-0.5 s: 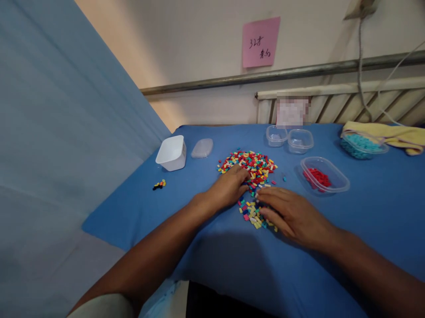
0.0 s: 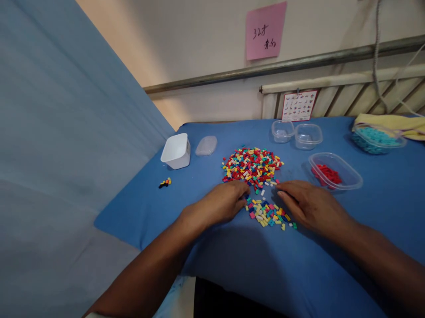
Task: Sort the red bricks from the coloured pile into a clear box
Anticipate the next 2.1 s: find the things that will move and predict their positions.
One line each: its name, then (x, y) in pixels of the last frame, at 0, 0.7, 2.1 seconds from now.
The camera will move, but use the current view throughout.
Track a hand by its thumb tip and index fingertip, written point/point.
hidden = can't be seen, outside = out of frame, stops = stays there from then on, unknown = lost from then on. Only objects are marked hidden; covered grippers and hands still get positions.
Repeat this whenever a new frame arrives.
small pile of mixed-colour bricks: (268, 214) (266, 212) (259, 214)
left hand: (245, 202)/(249, 199) (254, 190)/(258, 193) (241, 200)/(250, 198)
right hand: (280, 195)/(274, 190) (278, 201)/(263, 191) (261, 229)/(252, 203)

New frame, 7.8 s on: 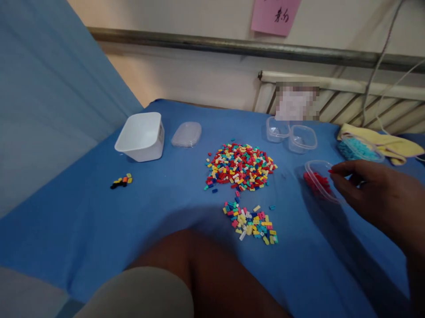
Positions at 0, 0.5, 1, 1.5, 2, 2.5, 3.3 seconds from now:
right hand: (329, 175)/(332, 174) (277, 214)/(268, 206) (279, 216)/(267, 211) (280, 213)/(268, 210) (276, 218)/(267, 216) (274, 214)/(266, 212) (276, 217)/(266, 212)

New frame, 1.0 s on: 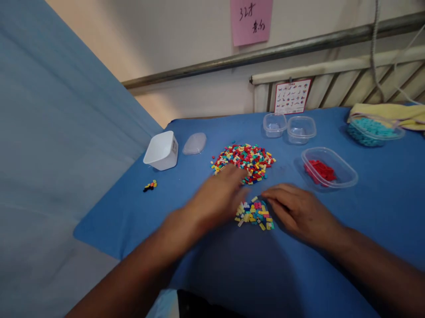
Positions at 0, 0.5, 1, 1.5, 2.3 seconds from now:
left hand: (228, 187)/(228, 175) (231, 179)/(236, 174) (257, 162)/(260, 164) (267, 163)/(263, 147) (271, 167)/(270, 150)

